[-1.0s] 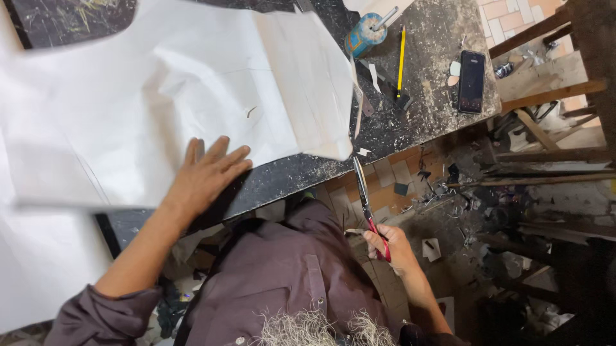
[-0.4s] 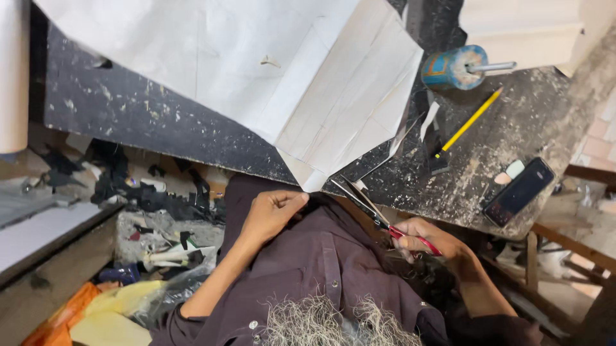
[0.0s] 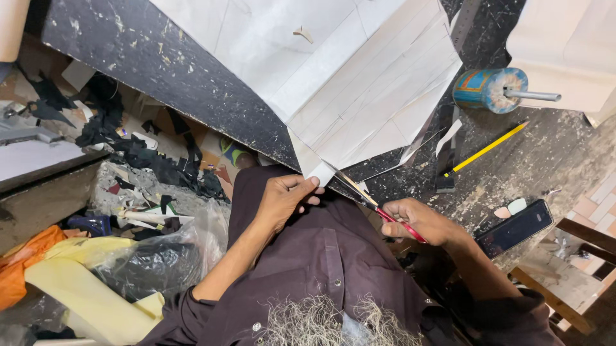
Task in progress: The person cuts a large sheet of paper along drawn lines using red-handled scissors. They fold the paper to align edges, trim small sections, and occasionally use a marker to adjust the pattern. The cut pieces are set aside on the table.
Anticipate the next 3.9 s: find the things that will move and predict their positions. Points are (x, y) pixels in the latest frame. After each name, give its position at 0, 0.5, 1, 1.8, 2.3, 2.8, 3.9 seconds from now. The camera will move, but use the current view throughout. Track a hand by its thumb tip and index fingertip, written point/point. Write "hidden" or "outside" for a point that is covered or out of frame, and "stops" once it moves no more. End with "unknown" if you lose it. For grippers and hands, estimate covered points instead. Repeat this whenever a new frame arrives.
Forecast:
red-handled scissors: (373, 207) (366, 197) (355, 211) (337, 197) (347, 223) (305, 238) (281, 190)
large white paper pattern: (274, 34) (278, 32) (274, 30) (272, 38) (253, 5) outside outside
left hand: (314, 177)/(320, 185) (316, 178)/(320, 186) (306, 179)/(313, 192) (308, 183)/(314, 199) (234, 182)/(222, 169) (329, 99)/(367, 78) (343, 107)/(376, 82)
right hand: (382, 230)/(391, 232) (369, 224)/(389, 222) (364, 232)/(370, 239) (331, 218)/(346, 225) (353, 253)/(370, 252) (310, 258)/(303, 267) (259, 198)/(258, 204)

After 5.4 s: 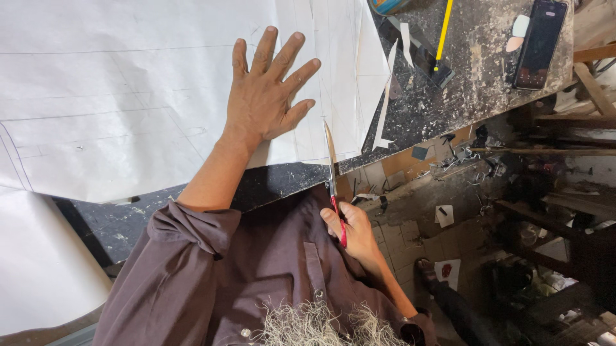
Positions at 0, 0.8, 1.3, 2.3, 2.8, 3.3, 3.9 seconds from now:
red-handled scissors: (333, 189) (421, 162) (446, 50) (445, 71) stops
large white paper pattern: (164, 86) (164, 86) (164, 86) (129, 21) (131, 25) (133, 25) (127, 42)
left hand: (321, 98)/(325, 55) (284, 104)/(301, 61) (224, 176)/(207, 167) (171, 95)/(142, 83) (292, 122)/(290, 106) (349, 98)/(360, 62) (344, 98)/(347, 73)
right hand: (324, 211)/(329, 222) (409, 180)/(407, 185) (395, 76)/(402, 61) (342, 91)/(354, 94) (343, 98)/(348, 55) (336, 93)/(342, 57) (340, 91)/(343, 68)

